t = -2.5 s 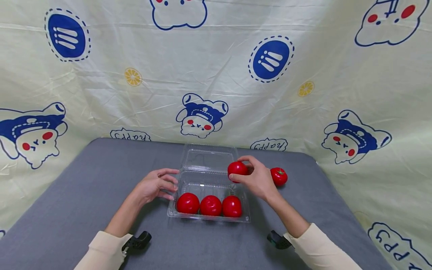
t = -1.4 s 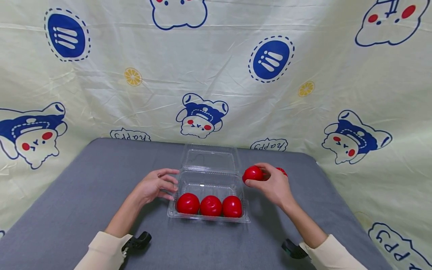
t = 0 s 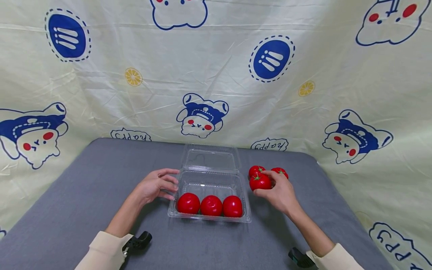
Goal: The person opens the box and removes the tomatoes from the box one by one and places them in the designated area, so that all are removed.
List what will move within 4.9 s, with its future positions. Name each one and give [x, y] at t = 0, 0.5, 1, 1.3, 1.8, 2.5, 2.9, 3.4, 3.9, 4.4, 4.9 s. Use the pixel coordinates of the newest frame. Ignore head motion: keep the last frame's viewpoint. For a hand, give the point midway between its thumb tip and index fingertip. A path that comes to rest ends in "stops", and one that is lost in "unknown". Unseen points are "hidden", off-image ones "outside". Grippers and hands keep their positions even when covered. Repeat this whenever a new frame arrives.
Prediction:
red tomato: [261, 183] [262, 185] [264, 187] [264, 188] [265, 189] [264, 191] stops
right hand: [265, 181] [267, 184] [270, 187] stops

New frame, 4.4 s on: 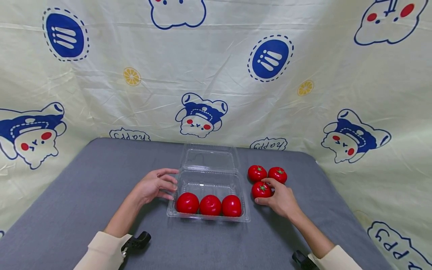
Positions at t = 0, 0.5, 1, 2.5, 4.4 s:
right hand: [266, 190] [266, 188] [265, 181] [243, 191] [239, 199]

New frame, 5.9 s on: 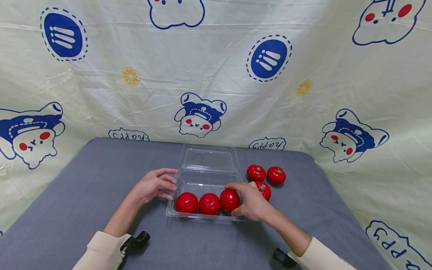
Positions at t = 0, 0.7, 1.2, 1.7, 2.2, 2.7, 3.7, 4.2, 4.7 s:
red tomato: [230, 200] [230, 198] [230, 195] [232, 193] [236, 186] [243, 182] [254, 178] [258, 178] [264, 175]
right hand: [235, 199] [236, 198] [236, 196] [238, 193] [243, 186] [249, 183] [258, 178] [263, 176] [267, 173]

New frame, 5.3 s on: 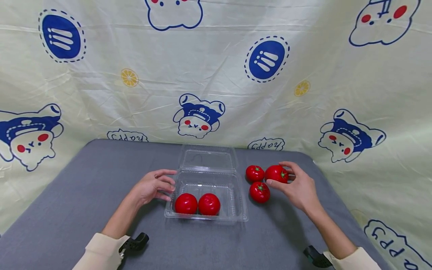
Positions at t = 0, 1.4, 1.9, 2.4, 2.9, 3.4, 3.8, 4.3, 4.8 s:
red tomato: [276, 175] [281, 192] stops
right hand: [281, 171] [283, 189] [283, 190] [283, 190] [283, 190] [284, 190] [284, 187] [278, 179] [264, 176]

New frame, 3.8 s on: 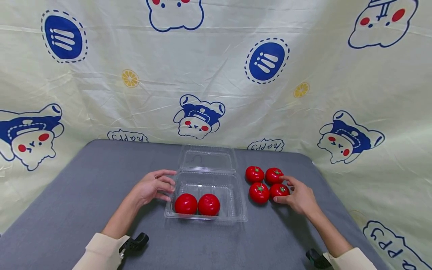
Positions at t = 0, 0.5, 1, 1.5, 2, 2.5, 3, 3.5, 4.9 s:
right hand: [283, 188] [278, 179] [264, 176] [250, 177] [234, 182] [223, 187] [216, 192] [213, 195] [209, 201]

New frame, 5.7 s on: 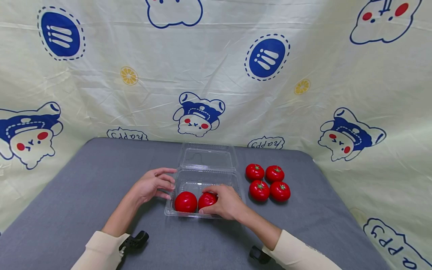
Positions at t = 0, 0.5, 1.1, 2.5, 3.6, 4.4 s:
red tomato: [209, 202] [209, 202] [210, 201] [218, 194] [223, 188] [231, 184]
right hand: [209, 200] [210, 200] [211, 199] [220, 193] [227, 187] [236, 181]

